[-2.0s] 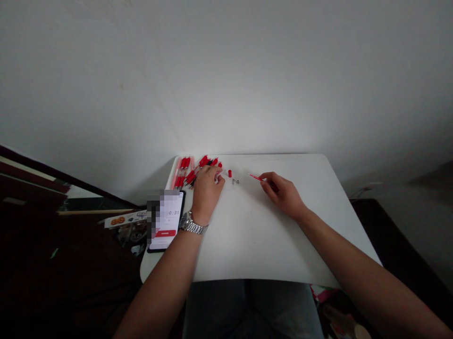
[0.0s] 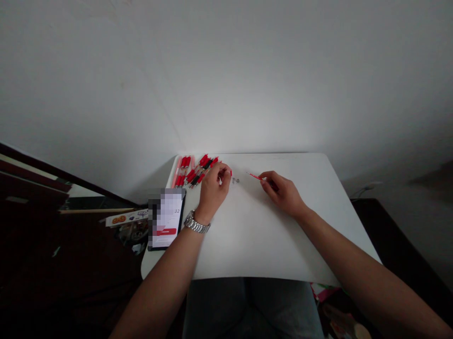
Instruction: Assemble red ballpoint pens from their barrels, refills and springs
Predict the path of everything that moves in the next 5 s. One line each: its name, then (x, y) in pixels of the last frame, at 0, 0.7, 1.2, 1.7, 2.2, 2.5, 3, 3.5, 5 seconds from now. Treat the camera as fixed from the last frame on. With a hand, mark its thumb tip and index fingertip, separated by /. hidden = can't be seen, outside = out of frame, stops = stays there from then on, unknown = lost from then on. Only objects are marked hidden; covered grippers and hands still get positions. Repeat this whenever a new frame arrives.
red ink refill: (258, 178) (255, 179) (251, 179) (249, 178) (245, 175) (238, 174) (218, 171) (220, 174) (224, 175)
left hand: (228, 172)/(231, 173) (248, 181)/(249, 176) (251, 182)/(251, 179) (247, 178)/(245, 178) (239, 173)/(236, 173) (230, 168)/(228, 171) (219, 172)/(220, 165) (223, 174)/(221, 174) (213, 176)/(219, 172)

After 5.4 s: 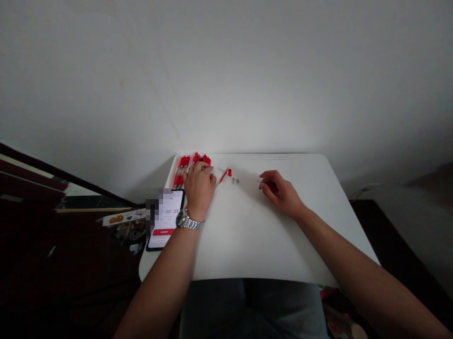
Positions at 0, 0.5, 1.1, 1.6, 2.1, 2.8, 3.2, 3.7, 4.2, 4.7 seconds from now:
bunch of red and black pens: (200, 161) (200, 159) (199, 171) stops
left hand: (211, 176)/(217, 171) (216, 169)/(217, 163) (250, 188)/(252, 179) (244, 184)/(246, 181) (242, 182)/(243, 178) (241, 185)/(241, 179) (240, 187)/(240, 181) (241, 188)/(242, 183) stops

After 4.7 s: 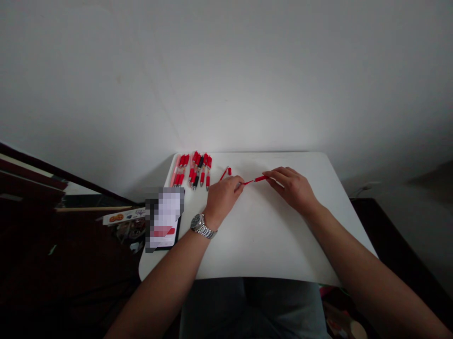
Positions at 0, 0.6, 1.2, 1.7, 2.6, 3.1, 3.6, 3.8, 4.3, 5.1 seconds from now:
left hand: (243, 187)/(244, 184) (244, 186)/(242, 185) (244, 186)/(242, 186) (243, 185)/(241, 185) (243, 187)/(241, 185) (243, 187)/(242, 185) (240, 178)/(235, 179) (234, 174)/(232, 178) (234, 173)/(232, 180) (230, 172)/(229, 179)
right hand: (268, 180)/(262, 175) (270, 178)/(266, 175) (267, 180)/(263, 178) (270, 178)/(266, 175) (271, 178)/(266, 173) (272, 177)/(268, 172) (270, 180)/(267, 175) (269, 180)/(268, 178) (269, 178)/(267, 176) (272, 175)/(274, 179)

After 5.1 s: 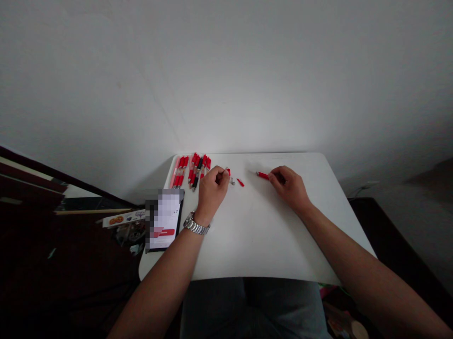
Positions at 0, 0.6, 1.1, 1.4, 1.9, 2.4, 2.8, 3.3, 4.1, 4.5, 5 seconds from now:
clear pen barrel with red grip: (264, 175) (264, 175) (264, 175) (263, 175) (262, 175) (263, 175) (265, 174) (263, 177) (255, 179) stops
left hand: (228, 173)/(227, 179) (229, 173)/(228, 179) (236, 176)/(235, 182) (235, 176)/(234, 183) (235, 177)/(233, 183) (236, 176)/(234, 183) (236, 176)/(234, 182) (236, 175)/(234, 182) (244, 181)/(244, 173) (243, 181)/(244, 179) (246, 184)/(245, 177)
right hand: (269, 175)/(271, 179) (269, 175)/(267, 174) (268, 175)/(266, 172) (261, 181)/(260, 180) (254, 191)/(256, 195) (265, 173)/(265, 169) (265, 176)/(263, 172) (264, 178)/(264, 176) (260, 182)/(259, 181) (259, 184)/(258, 182) (258, 186)/(255, 183)

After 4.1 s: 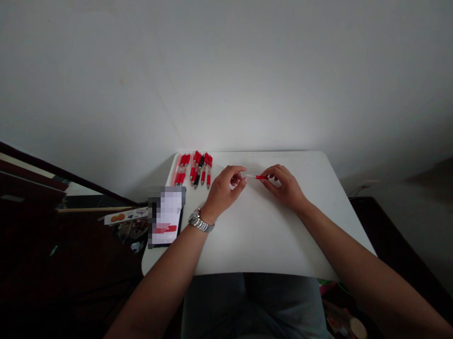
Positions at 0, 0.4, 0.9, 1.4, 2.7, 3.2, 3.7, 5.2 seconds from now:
left hand: (246, 179)/(246, 171) (245, 179)/(246, 177) (248, 182)/(247, 175) (246, 182)/(241, 174) (246, 184)/(244, 180) (247, 186)/(247, 181) (248, 186)/(247, 185) (248, 181)/(248, 179)

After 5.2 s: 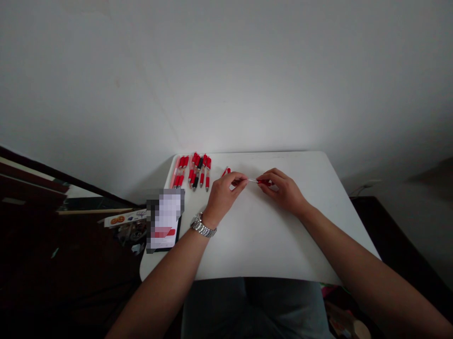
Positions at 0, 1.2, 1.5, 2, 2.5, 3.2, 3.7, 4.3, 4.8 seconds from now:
red ink refill: hidden (241, 183) (241, 183) (241, 184) (244, 185) (245, 185) (241, 175) (240, 172) (245, 175)
left hand: (248, 182)/(247, 181) (236, 177)/(237, 178) (237, 182)/(238, 179) (240, 187)/(245, 183) (244, 187)/(247, 185) (246, 187)/(247, 186) (243, 178)/(244, 176) (239, 173)/(237, 170) (244, 176)/(242, 175)
right hand: (260, 184)/(257, 183) (265, 178)/(268, 175) (266, 177)/(270, 175) (265, 177)/(269, 175) (265, 178)/(268, 175) (265, 177)/(269, 175) (264, 180)/(266, 178) (262, 185)/(261, 183) (261, 185)/(261, 183)

